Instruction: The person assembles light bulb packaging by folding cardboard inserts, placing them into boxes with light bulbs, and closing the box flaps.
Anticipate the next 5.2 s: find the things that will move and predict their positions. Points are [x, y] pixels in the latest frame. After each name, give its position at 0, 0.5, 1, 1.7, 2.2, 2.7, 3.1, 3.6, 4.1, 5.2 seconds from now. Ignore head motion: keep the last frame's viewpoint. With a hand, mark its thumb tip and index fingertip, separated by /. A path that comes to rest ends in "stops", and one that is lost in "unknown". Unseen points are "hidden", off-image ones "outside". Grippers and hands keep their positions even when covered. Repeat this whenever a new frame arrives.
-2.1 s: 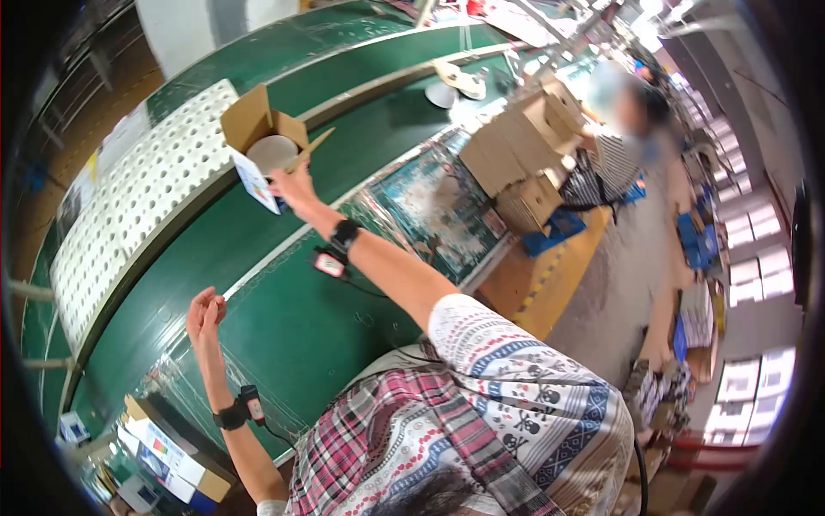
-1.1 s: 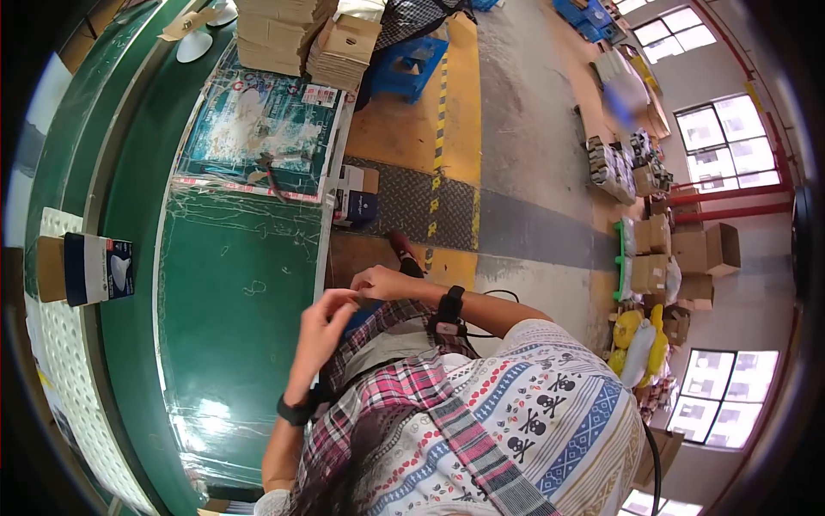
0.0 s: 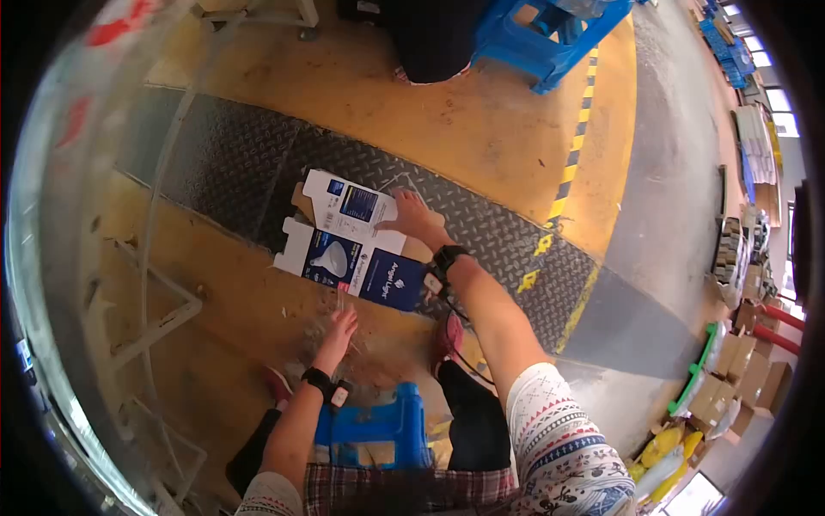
stack of flat bulb boxes: [355, 243] [356, 240] [357, 255] [474, 381] [673, 471] hidden hidden outside outside outside
left hand: [344, 308]/[350, 308] [334, 273]/[350, 267] [336, 289]/[342, 286] [459, 474]/[381, 421] unknown
right hand: [378, 230]/[394, 193] [375, 225]/[384, 202] [384, 244]/[394, 220] [527, 347]/[505, 335] outside/[584, 510] unknown

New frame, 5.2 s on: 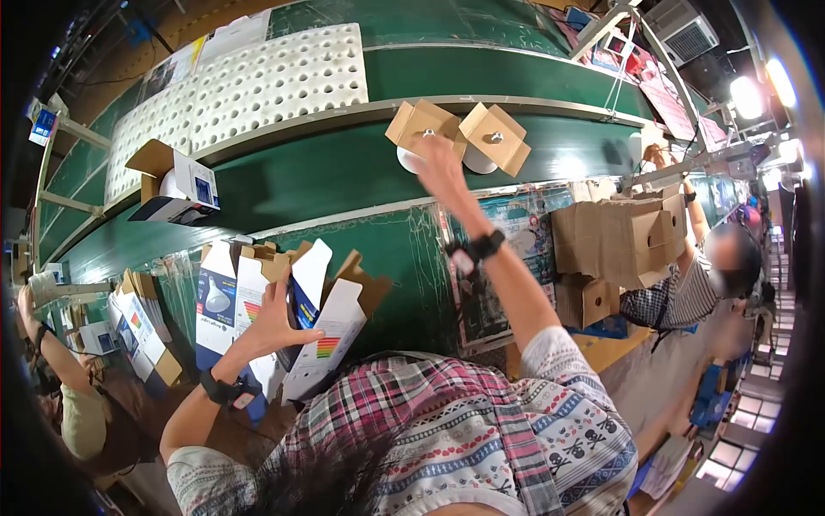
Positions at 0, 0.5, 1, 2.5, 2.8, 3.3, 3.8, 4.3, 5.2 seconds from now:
blue and white bulb box: [316, 322] [310, 316] [351, 341] [366, 297] [358, 276] [366, 276] [369, 280] [373, 290] [384, 288]
light bulb with cardboard insert: [420, 137] [376, 191] [401, 267] hidden hidden hidden hidden hidden hidden
left hand: [321, 339]/[284, 267] [329, 337]/[268, 273] [390, 345]/[343, 293] [357, 220]/[366, 226] [319, 206]/[317, 214] [336, 232]/[325, 222] [340, 233]/[347, 245] [341, 231]/[344, 245] [361, 332]/[348, 298]
right hand: [413, 157]/[413, 152] [402, 175]/[397, 168] [406, 255]/[395, 253] [407, 231]/[409, 233] [383, 196]/[368, 213] [384, 199]/[370, 220] [367, 226]/[361, 228] [360, 241]/[369, 243] [389, 219]/[389, 225]

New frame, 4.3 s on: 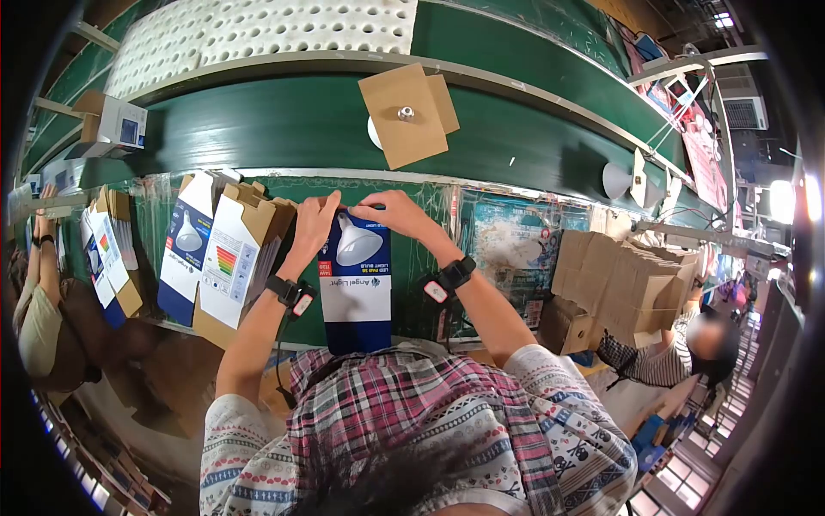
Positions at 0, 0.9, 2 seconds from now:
blue and white bulb box: [356, 268] [369, 271] [489, 145]
left hand: [336, 194]/[336, 208] [332, 312]/[326, 272] [477, 195]/[484, 188]
right hand: [355, 213]/[364, 215] [394, 195]/[392, 200] [461, 190]/[452, 180]

